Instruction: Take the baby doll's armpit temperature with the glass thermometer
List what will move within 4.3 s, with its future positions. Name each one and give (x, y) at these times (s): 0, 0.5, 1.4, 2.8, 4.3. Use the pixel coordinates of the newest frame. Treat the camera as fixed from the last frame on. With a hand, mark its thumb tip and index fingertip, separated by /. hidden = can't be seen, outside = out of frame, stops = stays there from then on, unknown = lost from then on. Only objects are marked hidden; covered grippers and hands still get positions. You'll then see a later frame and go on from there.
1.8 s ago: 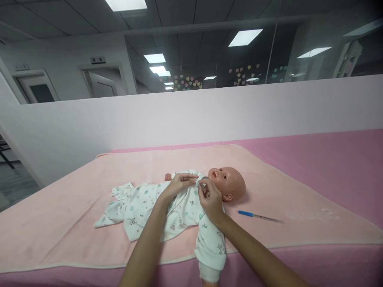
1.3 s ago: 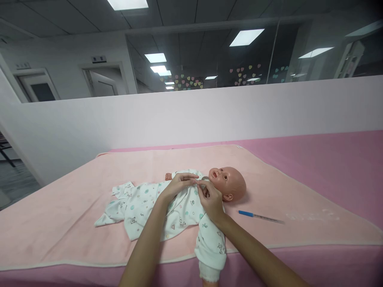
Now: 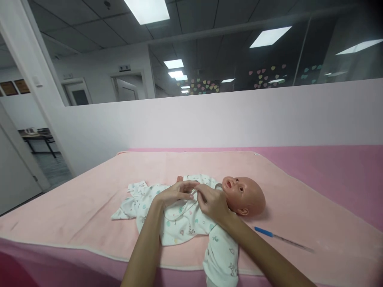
left hand: (196, 199)/(202, 185) (196, 193)/(198, 188) (200, 199)/(203, 193) (197, 197)/(199, 196) (199, 199)/(200, 196)
right hand: (202, 196)/(194, 193) (204, 202)/(202, 202) (203, 193)/(198, 195) stops

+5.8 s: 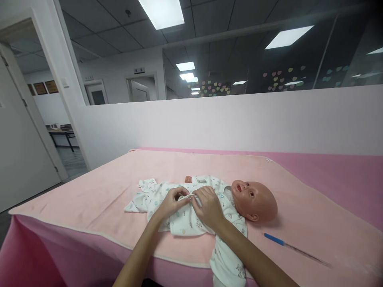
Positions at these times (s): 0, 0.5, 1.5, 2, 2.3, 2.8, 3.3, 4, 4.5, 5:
left hand: (190, 199)/(191, 198) (189, 200)/(189, 197) (189, 198)/(189, 197) (186, 200)/(188, 197) (187, 198)/(190, 195) (189, 198)/(193, 192) (193, 201)/(192, 199) (194, 202)/(191, 199) (188, 194)/(186, 198) (186, 192)/(185, 194)
right hand: (194, 197)/(193, 200) (195, 197)/(195, 202) (194, 198)/(195, 203) (192, 202)/(190, 203) (194, 200)/(192, 203) (196, 200)/(197, 204) (197, 197)/(197, 203) (198, 196)/(198, 202) (205, 204)/(205, 196) (316, 257)/(310, 251)

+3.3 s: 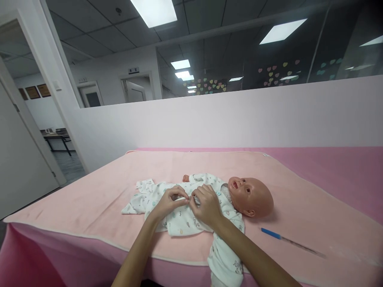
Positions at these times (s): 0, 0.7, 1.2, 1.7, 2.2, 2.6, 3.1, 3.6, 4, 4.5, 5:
glass thermometer with blue tip: (290, 241) (290, 241) (290, 241) (290, 241) (272, 222) (272, 224) (293, 133) (248, 181) (325, 146) (248, 221) (294, 177)
left hand: (189, 200)/(189, 199) (190, 202)/(187, 198) (184, 193)/(183, 198) (182, 192)/(182, 193) stops
right hand: (194, 197)/(194, 202) (195, 195)/(195, 201) (202, 203)/(201, 195) (311, 249)/(306, 243) (274, 218)/(281, 237) (260, 222)/(276, 240) (271, 135)/(254, 146) (257, 149)/(252, 164) (253, 155)/(244, 180) (241, 204)/(250, 225) (271, 164)/(255, 179)

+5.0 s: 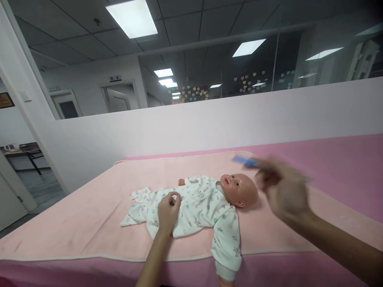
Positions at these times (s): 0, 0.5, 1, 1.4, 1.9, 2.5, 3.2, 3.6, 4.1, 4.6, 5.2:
glass thermometer with blue tip: (267, 167) (261, 179) (254, 194) (247, 208) (245, 173) (231, 196) (254, 168) (242, 175) (284, 158) (253, 218) (244, 239)
right hand: (252, 160)/(242, 173) (252, 175)/(243, 190) unknown

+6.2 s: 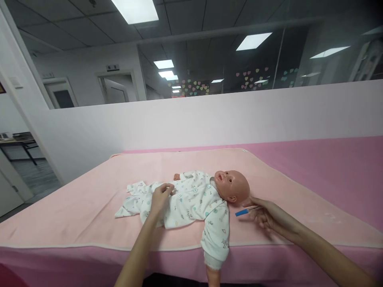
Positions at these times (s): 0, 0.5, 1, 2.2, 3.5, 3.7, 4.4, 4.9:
left hand: (173, 186)/(174, 188) (210, 188)/(211, 188) (205, 187)/(208, 184) (205, 185)/(207, 184) (196, 191)/(199, 187) (195, 192)/(198, 190) (194, 191)/(196, 193) (194, 193)/(197, 196)
right hand: (249, 201)/(246, 207) (248, 186)/(244, 185) (210, 187)/(201, 179) (210, 185)/(207, 181) (214, 184)/(211, 180) (214, 185)/(210, 180) (200, 193)/(194, 191) (200, 191)/(196, 193)

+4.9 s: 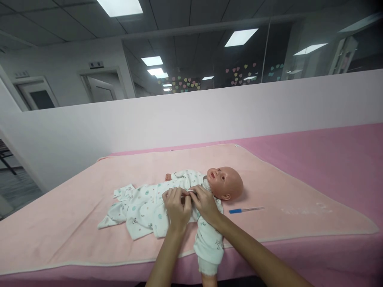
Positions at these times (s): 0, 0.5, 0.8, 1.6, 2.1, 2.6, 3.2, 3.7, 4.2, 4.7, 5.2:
glass thermometer with blue tip: (247, 210) (247, 210) (247, 210) (247, 210) (247, 210) (247, 210) (247, 210) (247, 210) (247, 209) (245, 208) (207, 178)
left hand: (185, 194)/(188, 198) (185, 193)/(187, 194) (168, 196)/(172, 194) (166, 202)/(169, 202) (165, 201)/(169, 203) (165, 199)/(168, 196) (166, 199)/(170, 200) (161, 196)/(162, 191) (194, 194)/(195, 190) (181, 184)/(182, 188) (177, 157)/(182, 157)
right hand: (191, 192)/(188, 194) (193, 192)/(187, 191) (193, 191)/(187, 191) (173, 203)/(168, 201) (173, 199)/(171, 202) (173, 194)/(173, 200) (175, 198)/(171, 199) (209, 204)/(205, 199) (259, 209)/(254, 207) (259, 209)/(254, 209) (222, 175)/(217, 178)

